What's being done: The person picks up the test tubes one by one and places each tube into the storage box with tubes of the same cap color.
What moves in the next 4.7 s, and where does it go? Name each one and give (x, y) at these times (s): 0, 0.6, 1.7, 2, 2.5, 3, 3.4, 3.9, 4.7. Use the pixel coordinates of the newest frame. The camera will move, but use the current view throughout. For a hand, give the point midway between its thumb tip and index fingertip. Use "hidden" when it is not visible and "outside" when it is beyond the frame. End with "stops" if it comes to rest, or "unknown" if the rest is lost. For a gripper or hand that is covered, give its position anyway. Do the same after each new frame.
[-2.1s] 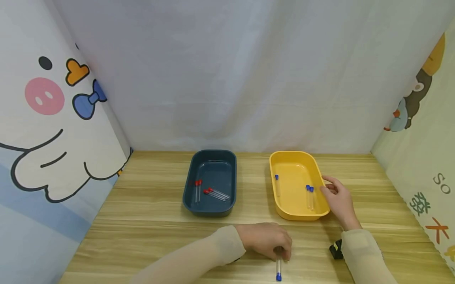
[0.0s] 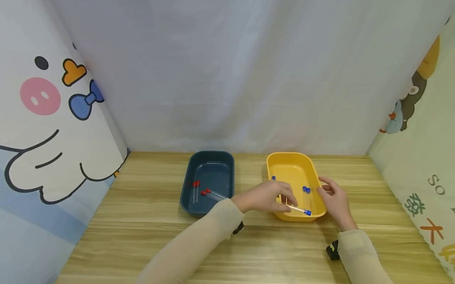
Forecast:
clear test tube with blue cap: (296, 208) (298, 196) (299, 185) (299, 186) (298, 189) (298, 193) (303, 201) stops
left hand: (288, 206) (289, 195) (293, 184) (295, 184) (296, 185) (293, 188) (295, 191) (296, 190) (289, 183)

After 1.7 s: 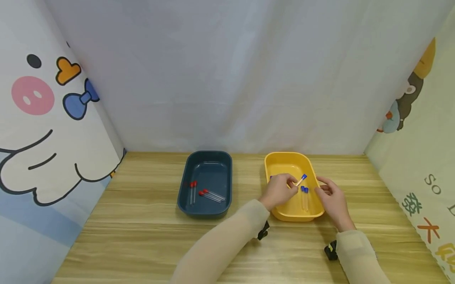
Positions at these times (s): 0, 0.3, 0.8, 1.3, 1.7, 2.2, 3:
clear test tube with blue cap: (296, 185) (297, 186) (296, 188) (295, 192) (300, 200) stops

